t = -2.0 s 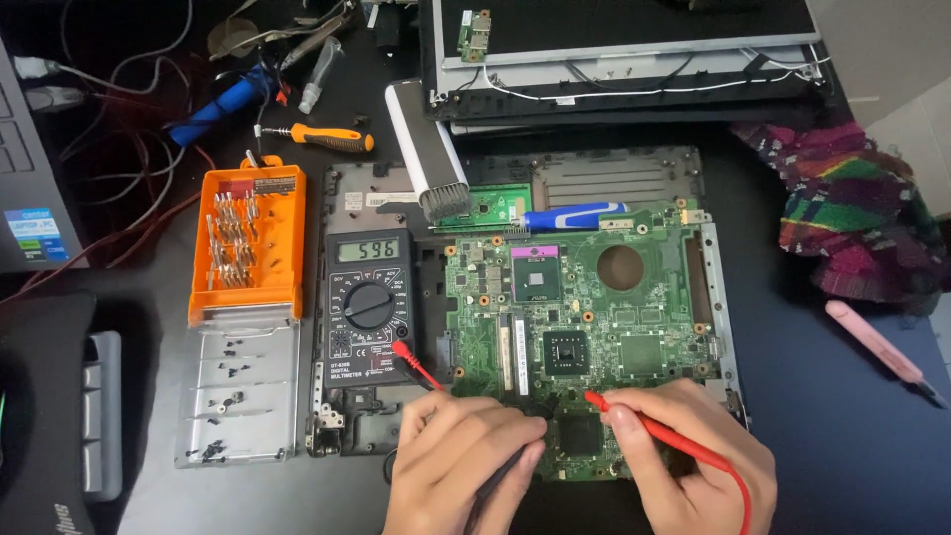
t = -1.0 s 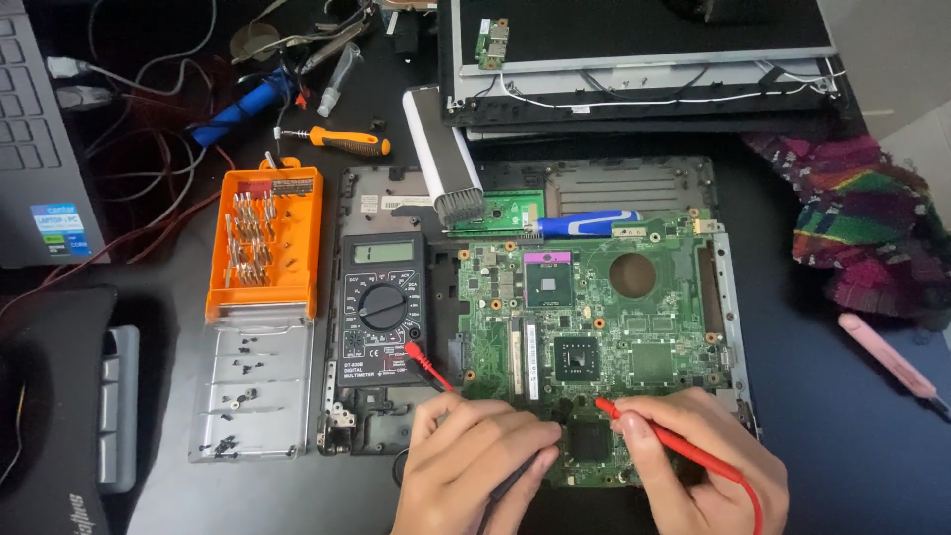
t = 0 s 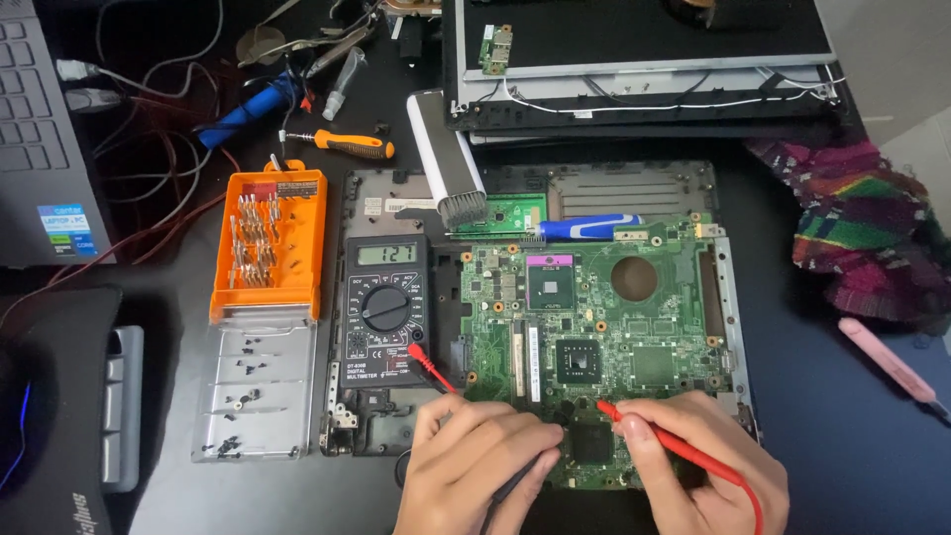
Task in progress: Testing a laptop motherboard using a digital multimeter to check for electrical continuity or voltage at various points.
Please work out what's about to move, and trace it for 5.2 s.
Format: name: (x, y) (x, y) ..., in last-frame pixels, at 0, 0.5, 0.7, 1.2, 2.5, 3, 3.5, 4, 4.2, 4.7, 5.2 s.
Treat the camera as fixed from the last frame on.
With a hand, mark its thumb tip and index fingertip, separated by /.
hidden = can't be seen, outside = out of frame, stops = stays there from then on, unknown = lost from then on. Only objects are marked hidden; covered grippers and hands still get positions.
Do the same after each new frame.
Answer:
black multimeter probe: (516, 479) (515, 479) (516, 480) (515, 481) (516, 481) (516, 480) (517, 480) (528, 483) (532, 483) (539, 474) (536, 474)

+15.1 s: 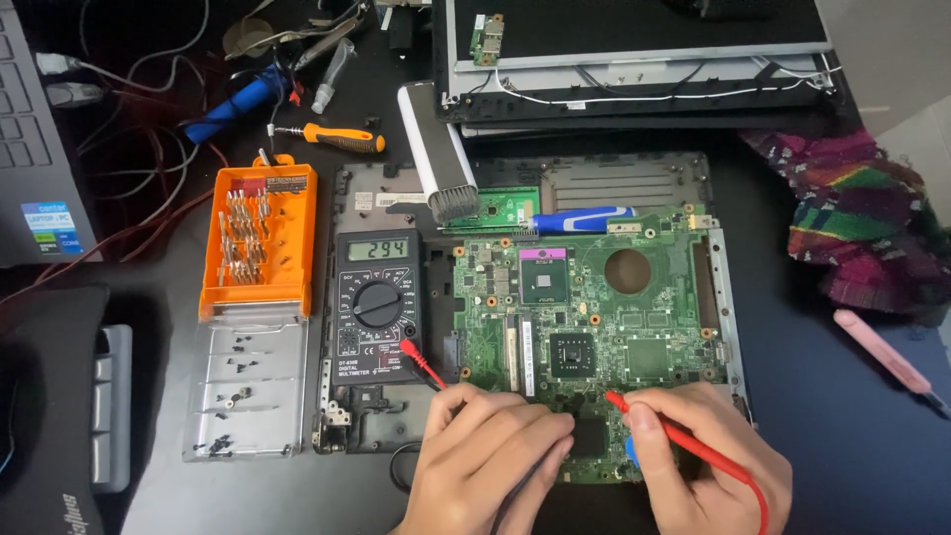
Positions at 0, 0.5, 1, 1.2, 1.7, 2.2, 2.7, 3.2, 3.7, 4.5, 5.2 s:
red multimeter probe: (678, 435) (678, 435) (679, 437) (710, 447) (694, 436) stops
right hand: (642, 397)/(620, 407) (643, 397)/(622, 407) (641, 398)/(622, 405) (674, 408)/(654, 408) (660, 397)/(639, 401) stops

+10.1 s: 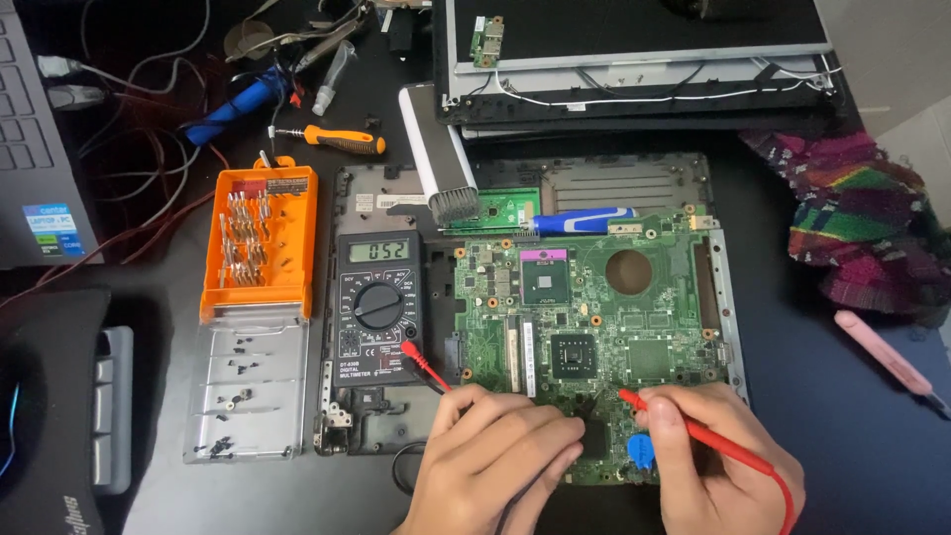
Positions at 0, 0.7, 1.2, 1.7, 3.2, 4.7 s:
black multimeter probe: (541, 473) (543, 471) (545, 468) (554, 457) stops
left hand: (575, 441)/(582, 433) (574, 437)/(586, 425) (576, 437)/(586, 421) (582, 423)/(593, 409) (578, 416)/(591, 402) (579, 417)/(592, 400)

